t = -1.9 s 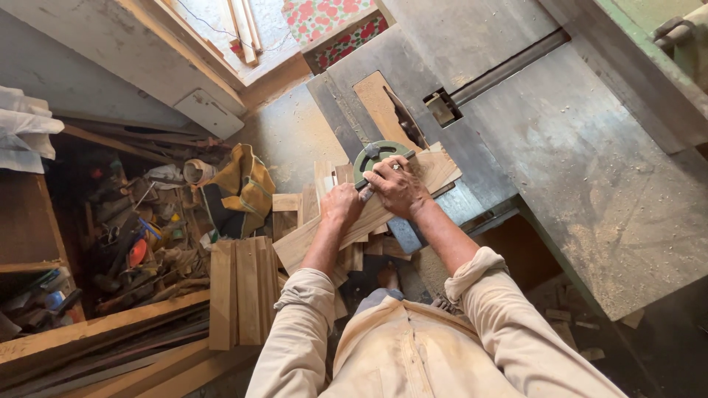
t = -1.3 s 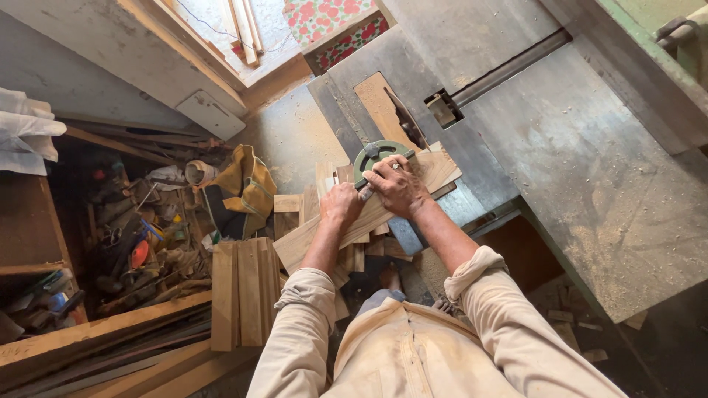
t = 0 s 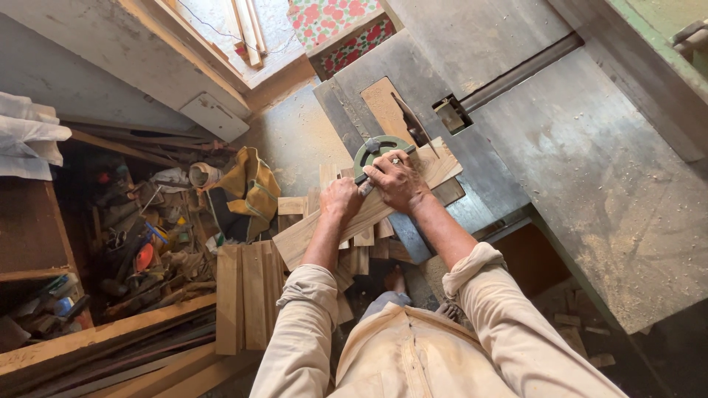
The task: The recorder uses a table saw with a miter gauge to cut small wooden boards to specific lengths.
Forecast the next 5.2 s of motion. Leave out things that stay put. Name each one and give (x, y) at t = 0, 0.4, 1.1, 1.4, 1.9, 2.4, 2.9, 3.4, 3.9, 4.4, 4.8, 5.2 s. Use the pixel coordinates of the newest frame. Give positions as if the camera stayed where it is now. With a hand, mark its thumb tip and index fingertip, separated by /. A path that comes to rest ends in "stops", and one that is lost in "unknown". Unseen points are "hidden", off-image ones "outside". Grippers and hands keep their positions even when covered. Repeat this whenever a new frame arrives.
green miter gauge: (381, 151) (379, 147) (371, 150) (384, 178) (390, 205) (390, 205) (390, 205) (390, 205) (390, 205) (390, 205) (390, 205) (405, 194)
wooden board with a dark knot: (363, 209) (362, 204) (360, 204) (378, 230) (387, 245) (367, 280) (367, 301) (327, 320) (332, 316) (361, 302) (396, 245) (405, 241)
small wooden offcut: hidden (445, 151) (416, 142) (416, 142) (416, 142) (416, 142) (416, 142) (416, 142) (432, 150) hidden hidden hidden
left hand: (372, 183)/(351, 192) (370, 177)/(351, 185) (363, 181)/(351, 188) (383, 206)/(368, 215) (378, 235)/(373, 250) (379, 296)/(369, 284) (363, 310)/(356, 297) (318, 332)/(310, 324) (322, 327)/(311, 315) (336, 312)/(341, 300) (377, 260)/(387, 252) (396, 260)/(415, 260)
right hand: (373, 180)/(365, 168) (372, 175)/(363, 164) (367, 179)/(357, 169) (381, 206)/(373, 198) (422, 269)/(423, 252) (412, 316)/(412, 294) (508, 200)/(484, 182) (470, 158)/(440, 146) (480, 158)/(454, 146) (549, 321)/(528, 311) (408, 268)/(398, 257) (389, 236)/(380, 219)

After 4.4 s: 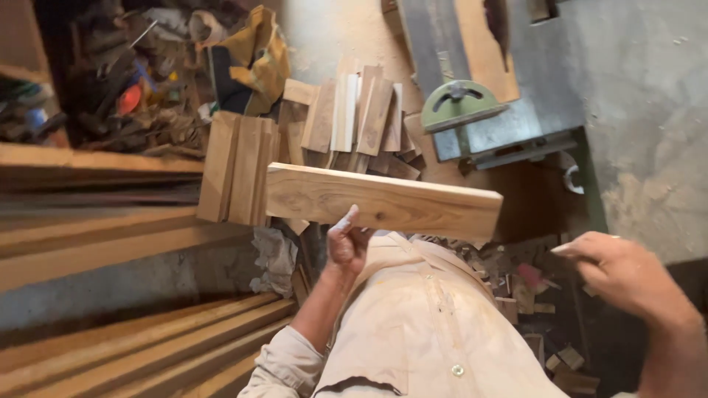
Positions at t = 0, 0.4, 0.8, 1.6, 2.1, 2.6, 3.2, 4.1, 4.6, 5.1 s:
green miter gauge: (460, 106) (460, 106) (468, 94) (466, 79) (468, 66) (468, 62) (469, 55) (477, 54) stops
wooden board with a dark knot: (382, 203) (438, 152) (453, 149) (442, 133) (444, 121) (442, 117) (441, 113) stops
left hand: (354, 208)/(359, 197) (405, 166)/(415, 159) (427, 170)/(445, 175) (429, 117)/(418, 118) (439, 103)/(417, 111) (437, 99)/(414, 107) (432, 97)/(414, 103) (440, 94)/(419, 103) (438, 98)/(417, 106) (438, 92)/(415, 100)
right hand: (582, 260)/(560, 248) (456, 177)/(450, 162) (436, 140)/(434, 117) (450, 117)/(452, 90) (450, 100)/(451, 77) (451, 93)/(451, 74) (452, 88)/(451, 69) stops

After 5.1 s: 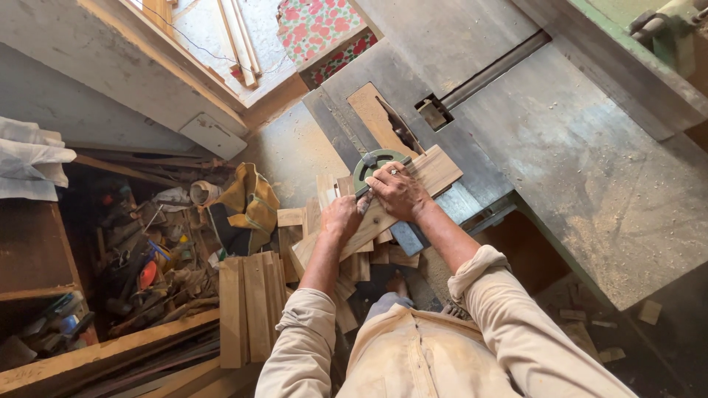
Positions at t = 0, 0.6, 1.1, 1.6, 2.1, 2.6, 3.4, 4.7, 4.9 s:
green miter gauge: (379, 165) (378, 161) (376, 156) (374, 151) (371, 146) (369, 141) (391, 196) stops
wooden board with a dark knot: (376, 210) (374, 206) (371, 203) (369, 199) (367, 194) (363, 191) (502, 262) (520, 279) (522, 282)
small wooden offcut: hidden hidden hidden hidden (435, 143) (434, 139) (413, 142) hidden hidden
left hand: (368, 197)/(356, 207) (367, 193)/(355, 204) (363, 191)/(353, 200) (362, 183)/(351, 195) (360, 176)/(350, 184) (358, 171)/(347, 184) (457, 276)/(453, 269) (338, 372)/(337, 375) (321, 359)/(321, 365)
right hand: (375, 191)/(367, 179) (371, 188)/(366, 175) (372, 184)/(364, 171) (371, 178)/(362, 165) (367, 171)/(359, 159) (364, 164)/(357, 154) (556, 263)/(563, 243) unknown

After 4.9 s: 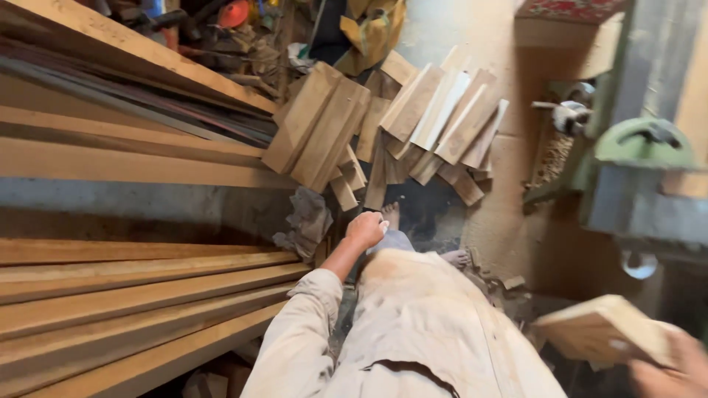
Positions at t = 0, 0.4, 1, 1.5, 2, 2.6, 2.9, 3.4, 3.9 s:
green miter gauge: (645, 147) (645, 147) (645, 147) (645, 147) (645, 147) (681, 175) (677, 158) stops
wooden board with a dark knot: (606, 332) (489, 164) (520, 88) stops
plain light wooden board: (302, 117) (302, 117) (329, 110) (470, 195) (551, 236) (586, 193) (579, 185) stops
left hand: (389, 221)/(381, 224) (343, 153)/(333, 145) (330, 131)/(304, 109) (419, 218)/(424, 180) (532, 268)/(580, 227) (595, 239)/(616, 179) (640, 193)/(611, 177) (648, 188)/(606, 177) (656, 188)/(615, 179)
right hand: (608, 341)/(616, 312) (496, 152)/(501, 147) (469, 281)/(471, 276) (478, 261)/(480, 255) (611, 317)/(625, 311) (638, 217)/(679, 191) (647, 204)/(681, 179) (662, 196)/(678, 173) (671, 195)/(678, 170)

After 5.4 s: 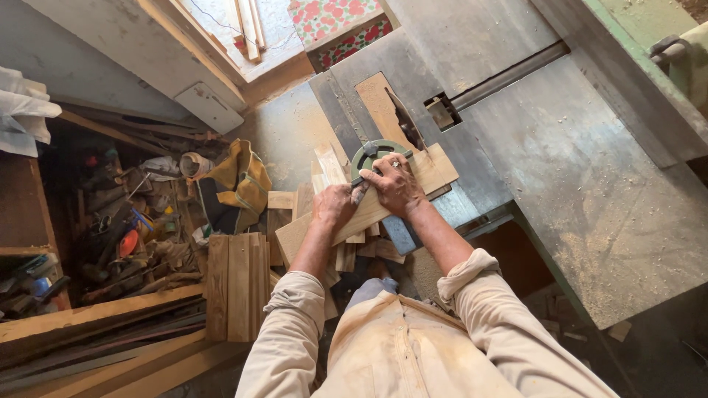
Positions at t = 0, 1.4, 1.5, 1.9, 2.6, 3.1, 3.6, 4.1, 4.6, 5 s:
green miter gauge: (378, 156) (374, 145) (373, 144) (370, 133) (399, 178) stops
plain light wooden board: (367, 206) (363, 193) (362, 192) (358, 182) (378, 234) (483, 281) (620, 106) (498, 87) (410, 258) (397, 234)
small wooden offcut: hidden hidden hidden (432, 136) (429, 136) (429, 136) (429, 136) (427, 174) hidden hidden
left hand: (365, 186)/(355, 194) (362, 173)/(347, 187) (361, 171)/(347, 185) (357, 160)/(344, 175) (386, 208)/(370, 220) (459, 267)/(448, 262) (431, 322)/(423, 317) (369, 328)/(364, 327) (398, 295)/(341, 238) (312, 250)/(317, 253)
right hand: (378, 181)/(362, 172) (373, 170)/(358, 160) (373, 168)/(357, 157) (368, 156)/(353, 147) (417, 208)/(407, 194) (553, 283)/(560, 269) (689, 131)/outside (532, 83)/(554, 64) (413, 262)/(389, 243) (358, 275)/(354, 267)

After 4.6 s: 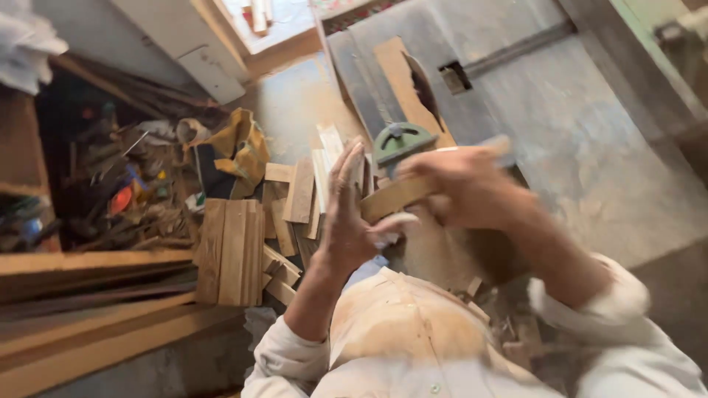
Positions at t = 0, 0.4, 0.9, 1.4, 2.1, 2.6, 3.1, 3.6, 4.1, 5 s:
green miter gauge: (402, 143) (402, 143) (395, 142) (399, 139) (395, 136) (393, 133) (392, 132) (390, 129) (390, 125) (389, 116)
plain light wooden board: (426, 182) (401, 187) (374, 188) (385, 178) (384, 175) (384, 172) (382, 170) (380, 168) (381, 165) (380, 155)
left hand: (411, 217)/(364, 153) (314, 198)/(318, 203) (298, 189)/(306, 198) (385, 166)/(371, 172) (387, 161)/(368, 167) (386, 158)/(366, 164) (383, 155)/(365, 161) (381, 154)/(364, 160) (383, 149)/(363, 156) (380, 140)/(360, 148)
right hand: (425, 192)/(406, 170) (361, 220)/(358, 210) (380, 179)/(376, 153) (390, 165)/(388, 146) (391, 157)/(386, 139) (390, 155)/(386, 138) (389, 152)/(384, 135) (388, 149)/(382, 133) (388, 144)/(382, 128) (388, 133)/(381, 119)

